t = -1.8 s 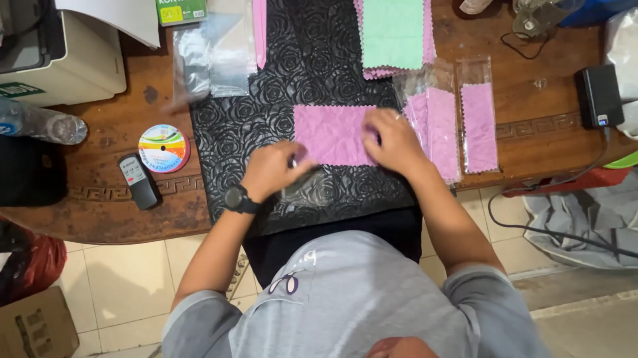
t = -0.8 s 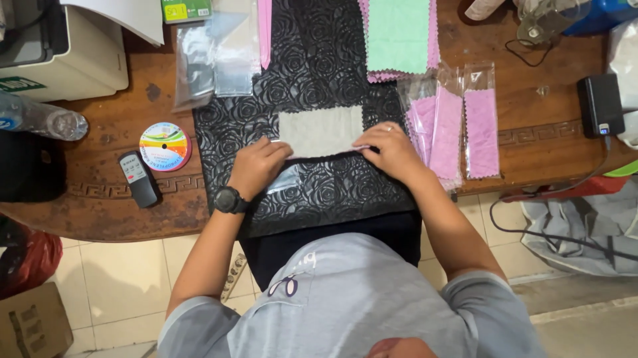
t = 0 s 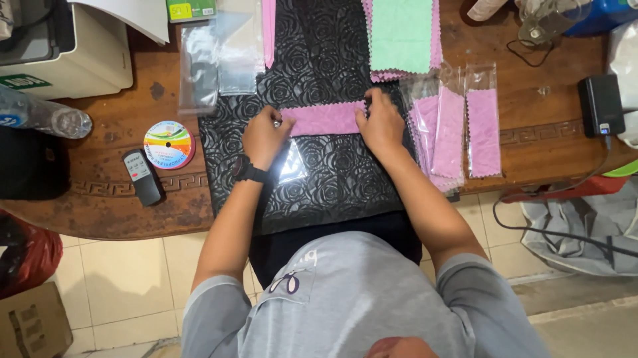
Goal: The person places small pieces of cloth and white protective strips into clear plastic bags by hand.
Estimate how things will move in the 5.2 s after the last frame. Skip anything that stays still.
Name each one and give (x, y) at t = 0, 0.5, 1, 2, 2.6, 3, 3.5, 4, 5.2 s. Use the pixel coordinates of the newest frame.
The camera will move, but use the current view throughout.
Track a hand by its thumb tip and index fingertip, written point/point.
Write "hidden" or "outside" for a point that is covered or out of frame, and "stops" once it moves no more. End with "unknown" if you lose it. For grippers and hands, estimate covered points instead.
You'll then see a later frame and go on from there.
pink cloth with zigzag edges: (323, 119) (324, 119) (324, 119) (355, 110) (336, 143) (335, 151) (331, 151) (324, 158) (327, 158)
clear plastic bag: (291, 167) (289, 153) (282, 146) (281, 126) (284, 124) (289, 115) (306, 92) (290, 95) (296, 105)
left hand: (294, 120)/(281, 122) (241, 97)/(252, 86) (279, 124)/(279, 121) (285, 127)/(288, 123) (294, 129)/(295, 125) (300, 131)/(304, 125) (319, 133)/(308, 129) (304, 122)/(317, 112) (308, 128)/(303, 108)
right hand: (359, 113)/(368, 98) (291, 147)/(288, 142) (300, 188)/(303, 155) (348, 94)/(340, 87) (328, 131)/(327, 129) (321, 135)/(318, 128) (326, 124)/(330, 122) (321, 137)/(325, 130) (318, 137)/(323, 120)

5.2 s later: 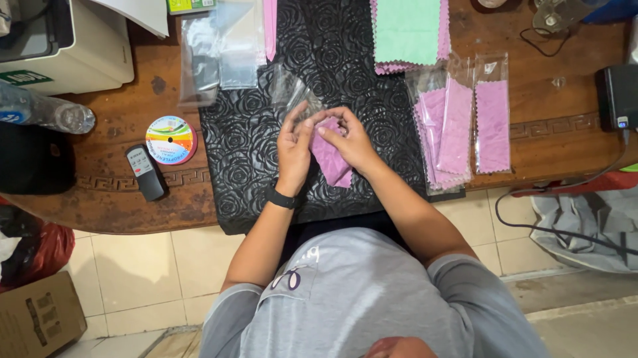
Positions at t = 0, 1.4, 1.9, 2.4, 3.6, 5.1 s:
pink cloth with zigzag edges: (329, 152) (327, 157) (327, 153) (320, 143) (316, 137) (315, 136)
clear plastic bag: (297, 97) (301, 100) (286, 104) (289, 108) (284, 98) (300, 88)
left hand: (310, 121)/(304, 100) (312, 129)/(310, 107) (310, 129)/(294, 101) (285, 124)/(291, 102) (290, 117)/(288, 101) (294, 112)/(313, 100)
right hand: (321, 130)/(325, 112) (317, 131)/(323, 110) (330, 124)/(337, 106) (307, 163)/(316, 122) (303, 175)/(296, 127) (301, 171)/(308, 119)

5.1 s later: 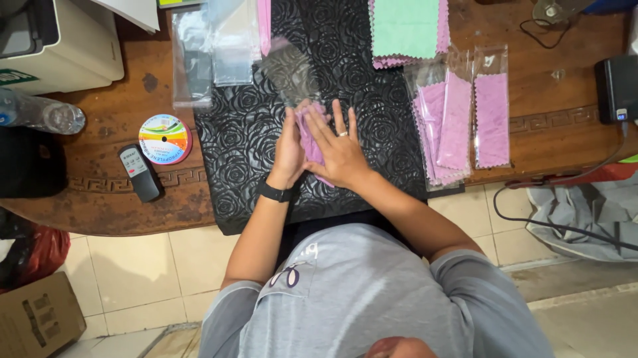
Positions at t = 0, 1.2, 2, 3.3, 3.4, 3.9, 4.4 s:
pink cloth with zigzag edges: (313, 134) (307, 120) (316, 130) (295, 95) (294, 93) (348, 109) (459, 113)
clear plastic bag: (296, 85) (295, 92) (306, 107) (306, 105) (304, 102) (345, 120) (458, 107)
left hand: (291, 110)/(310, 96) (296, 108)/(323, 99) (285, 100)/(312, 95) (304, 114)/(316, 101) (308, 114)/(314, 97) (338, 138)/(341, 140) (403, 133)/(401, 105)
right hand: (299, 170)/(306, 116) (303, 174)/(307, 120) (310, 196)/(312, 142) (353, 157)/(373, 129) (351, 138)/(363, 117) (371, 144)/(382, 114) (468, 131)/(475, 112)

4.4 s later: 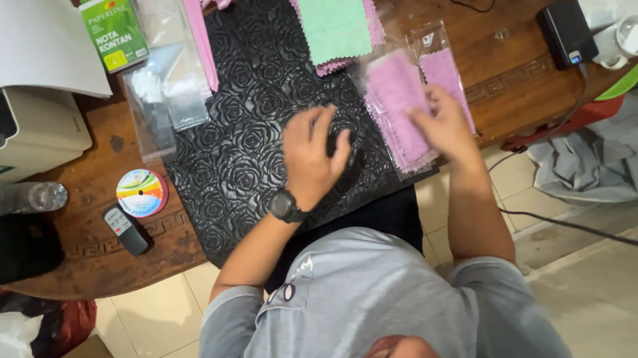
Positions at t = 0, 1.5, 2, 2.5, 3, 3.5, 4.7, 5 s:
pink cloth with zigzag edges: (399, 99) (416, 96) (402, 111) (405, 113) hidden hidden hidden hidden
clear plastic bag: (396, 93) (410, 86) (398, 101) (400, 103) hidden hidden hidden hidden
mint green and white cloth: (335, 27) (335, 27) (335, 27) (335, 27) (335, 27) (335, 27) (319, 5) (318, 0)
pink cloth packed in a clear bag: (442, 75) (442, 75) (442, 75) (455, 74) (403, 101) (397, 95) (341, 116) (341, 116)
pile of bagged pink cloths: (404, 134) (405, 125) (398, 120) (395, 119) (394, 116) (389, 105) (291, 161) (291, 161)
left hand: (344, 132)/(332, 107) (388, 125)/(368, 91) (393, 130)/(383, 114) (396, 137)/(375, 114) (393, 137)/(360, 106) (394, 144)/(360, 118) (254, 155)/(245, 144) (253, 155)/(245, 144)
right hand: (411, 114)/(414, 95) (418, 106)/(421, 70) (398, 115)/(410, 85) (451, 76)/(452, 70) (395, 91)/(419, 76) (403, 95)/(427, 74) (309, 58)/(315, 58) (318, 43)/(317, 43)

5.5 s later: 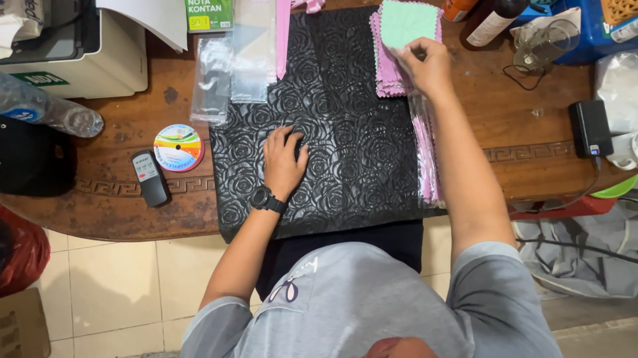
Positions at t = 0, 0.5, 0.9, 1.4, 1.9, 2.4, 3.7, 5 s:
mint green and white cloth: (409, 26) (355, 119) (328, 134) (317, 153) (315, 146) stops
clear plastic bag: hidden hidden hidden hidden hidden hidden (276, 84) (318, 187)
left hand: (305, 146)/(301, 135) (310, 138)/(284, 112) (302, 145)/(300, 137) (283, 182)/(288, 177) (278, 145)/(275, 144) (321, 161)/(310, 132) (256, 106)/(257, 104) (329, 154)/(328, 138)
right hand: (400, 50)/(403, 55) (364, 89)/(363, 87) (358, 111)/(358, 102) (361, 167)/(357, 164) (352, 137)/(355, 131) (320, 154)/(316, 131) (335, 155)/(342, 137) (323, 154)/(334, 140)

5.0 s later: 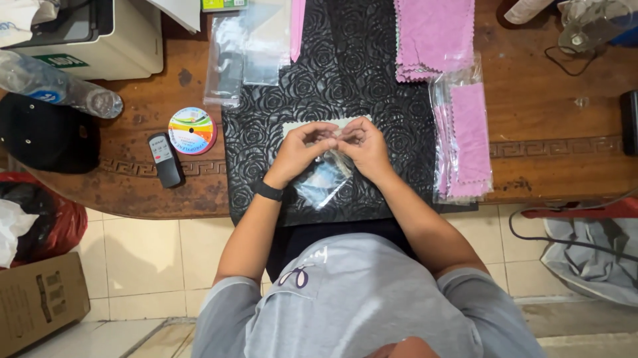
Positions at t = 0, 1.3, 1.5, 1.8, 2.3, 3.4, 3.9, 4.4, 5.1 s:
mint green and white cloth: (324, 125) (360, 152) (352, 161) (348, 175) (351, 163) (342, 167) (333, 162) (325, 137) (320, 131)
clear plastic bag: (325, 177) (278, 122) (276, 118) (280, 115) (284, 111) (295, 111) (276, 118) (302, 104) (302, 104)
left hand: (338, 143)/(337, 126) (306, 138)/(308, 133) (310, 142)/(316, 136) (311, 141)/(319, 134) (311, 141)/(322, 137) (330, 152)/(321, 138) (309, 121)/(326, 115) (316, 119)/(332, 118) (311, 109)/(317, 108)
right hand: (333, 143)/(345, 128) (347, 141)/(345, 130) (337, 157)/(337, 148) (333, 170)/(330, 157) (337, 141)/(339, 136) (331, 137)/(340, 141) (320, 140)/(344, 124) (311, 180)/(316, 128) (310, 189)/(316, 134)

